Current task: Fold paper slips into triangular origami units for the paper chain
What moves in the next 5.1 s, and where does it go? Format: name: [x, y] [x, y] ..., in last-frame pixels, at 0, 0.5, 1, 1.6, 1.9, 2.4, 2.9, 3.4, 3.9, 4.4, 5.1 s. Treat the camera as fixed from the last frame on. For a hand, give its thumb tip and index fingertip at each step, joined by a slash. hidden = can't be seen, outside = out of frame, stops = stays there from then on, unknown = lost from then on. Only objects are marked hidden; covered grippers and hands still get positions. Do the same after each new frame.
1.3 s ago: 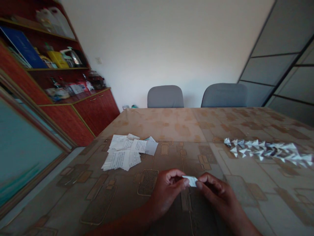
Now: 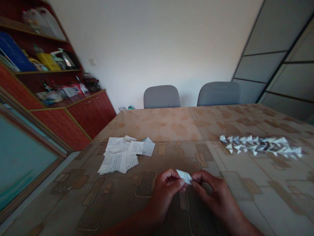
small folded white paper piece: [184, 176] [188, 185] [189, 188] [187, 182] [192, 188] [193, 197] [192, 196] [189, 195] stops
left hand: [186, 180]/[181, 184] [186, 182]/[187, 187] [187, 184]/[188, 190] [186, 182]/[185, 188] [187, 189]/[188, 189] [191, 196]/[190, 196] [190, 194]/[186, 197] [189, 195]/[184, 195] [186, 190]/[183, 193] [190, 195]/[185, 195] [182, 189]/[183, 192]
right hand: [193, 181]/[192, 187] [196, 181]/[192, 183] [197, 182]/[196, 190] [197, 178]/[196, 176] [196, 182]/[197, 179] [196, 186]/[195, 191] [196, 193]/[193, 198] [192, 193]/[191, 196] [194, 192]/[192, 197] [192, 190]/[191, 195] [191, 192]/[190, 193]

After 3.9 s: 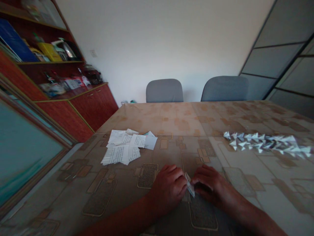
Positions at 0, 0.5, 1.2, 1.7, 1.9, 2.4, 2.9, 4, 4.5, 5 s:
small folded white paper piece: [190, 187] [192, 189] [190, 188] [189, 184] [188, 184] [188, 182] [188, 182] [187, 177] [186, 174] [187, 173]
left hand: [188, 183]/[184, 186] [191, 188]/[187, 188] [183, 182]/[185, 185] [184, 183]/[183, 185] [185, 184]/[182, 184] [186, 186]/[183, 183] [185, 186]/[182, 184] [185, 178]/[184, 184] [184, 174]/[182, 182] [184, 174]/[183, 179]
right hand: [195, 186]/[193, 190] [193, 184]/[192, 188] [193, 185]/[192, 187] [190, 179]/[190, 182] [190, 178]/[191, 181] [192, 178]/[192, 178] [193, 176]/[189, 172] [190, 176]/[191, 180] [192, 173]/[190, 178] [190, 174]/[190, 181]

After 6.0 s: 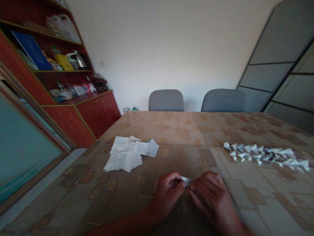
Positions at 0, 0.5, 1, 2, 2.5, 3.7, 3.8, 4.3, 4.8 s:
small folded white paper piece: [186, 181] [189, 195] [189, 194] [187, 190] [188, 189] [189, 183] stops
left hand: [185, 184]/[184, 187] [184, 192]/[185, 195] [183, 198]/[187, 196] [183, 195]/[184, 191] [183, 195]/[185, 187] [188, 189]/[189, 178] [187, 188]/[187, 174] [188, 188]/[189, 192] [190, 187]/[186, 191]
right hand: [193, 187]/[192, 192] [193, 195]/[191, 199] [191, 195]/[192, 199] [192, 190]/[191, 188] [192, 189]/[192, 190] [193, 187]/[194, 189] [193, 186]/[194, 186] [191, 187]/[193, 191] [191, 185]/[193, 194]

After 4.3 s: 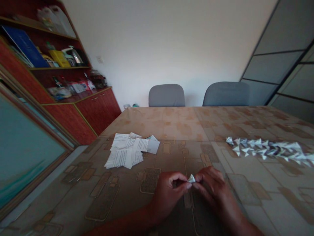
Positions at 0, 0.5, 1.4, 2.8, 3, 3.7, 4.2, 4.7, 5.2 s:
small folded white paper piece: [191, 179] [191, 178] [191, 178] [195, 186] [194, 189] [194, 195] stops
left hand: [190, 184]/[191, 188] [192, 183]/[188, 186] [193, 182]/[190, 186] [192, 186]/[191, 188] [195, 187]/[194, 186] [192, 188]/[194, 190] [194, 190]/[195, 190] [191, 191]/[193, 193] [192, 192]/[193, 192]
right hand: [193, 183]/[195, 187] [193, 182]/[195, 190] [195, 183]/[197, 193] [197, 189]/[197, 193] [196, 193]/[196, 197] [197, 196]/[197, 204] [196, 197]/[196, 204] [196, 198]/[197, 207] [197, 196]/[196, 204]

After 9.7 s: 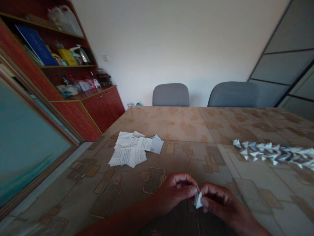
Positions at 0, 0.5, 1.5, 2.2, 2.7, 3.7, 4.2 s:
small folded white paper piece: [198, 200] [199, 199] [199, 196] [198, 200] [197, 201] [199, 191] [199, 189]
right hand: [201, 200]/[201, 208] [201, 199]/[202, 209] [201, 197]/[202, 206] [200, 199]/[202, 209] [199, 201]/[201, 210] [202, 193]/[202, 199] [201, 191]/[202, 198]

